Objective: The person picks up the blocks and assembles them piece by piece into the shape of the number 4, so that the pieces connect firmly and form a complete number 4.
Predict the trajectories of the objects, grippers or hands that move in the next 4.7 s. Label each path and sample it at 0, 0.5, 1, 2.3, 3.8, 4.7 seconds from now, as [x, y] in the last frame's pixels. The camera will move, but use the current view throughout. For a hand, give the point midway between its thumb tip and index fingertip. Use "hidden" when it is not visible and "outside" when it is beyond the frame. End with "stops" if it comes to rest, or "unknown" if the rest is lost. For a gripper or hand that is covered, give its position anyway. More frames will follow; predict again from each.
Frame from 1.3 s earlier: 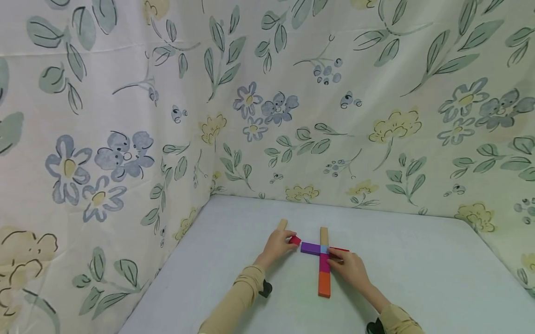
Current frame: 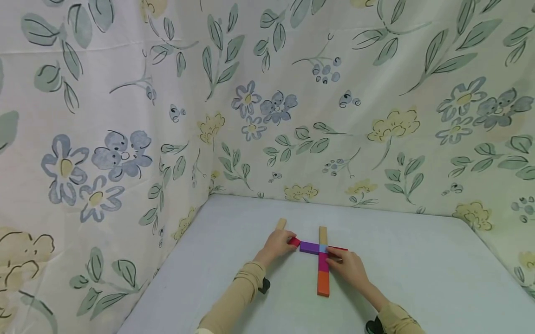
left hand: [296, 244] [296, 244] [290, 233] [280, 230] [272, 226] [271, 230]

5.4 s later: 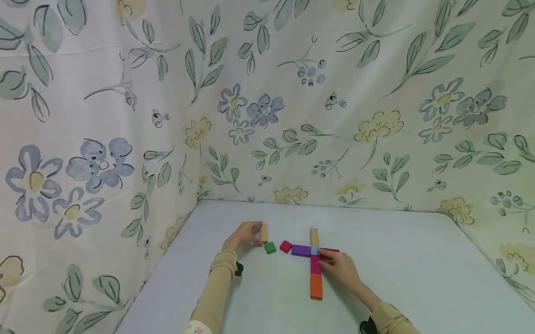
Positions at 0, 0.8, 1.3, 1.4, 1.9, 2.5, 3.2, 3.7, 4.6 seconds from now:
long plain wooden block: [264, 232] [273, 225] [285, 224] [286, 225] [290, 228] [292, 231] [293, 233] stops
left hand: [262, 234] [272, 225] [283, 224] [285, 225] [291, 228] [293, 231] [292, 233] stops

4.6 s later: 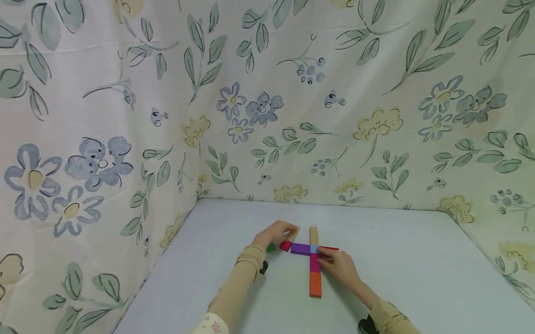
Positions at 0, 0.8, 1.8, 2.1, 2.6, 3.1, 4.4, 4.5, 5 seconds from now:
small green square block: [271, 248] [271, 248] [270, 245] [270, 243] [274, 230] [287, 222] [298, 220] stops
left hand: [293, 234] [275, 234] [268, 248] [269, 245] [273, 232] [284, 223] [295, 220] stops

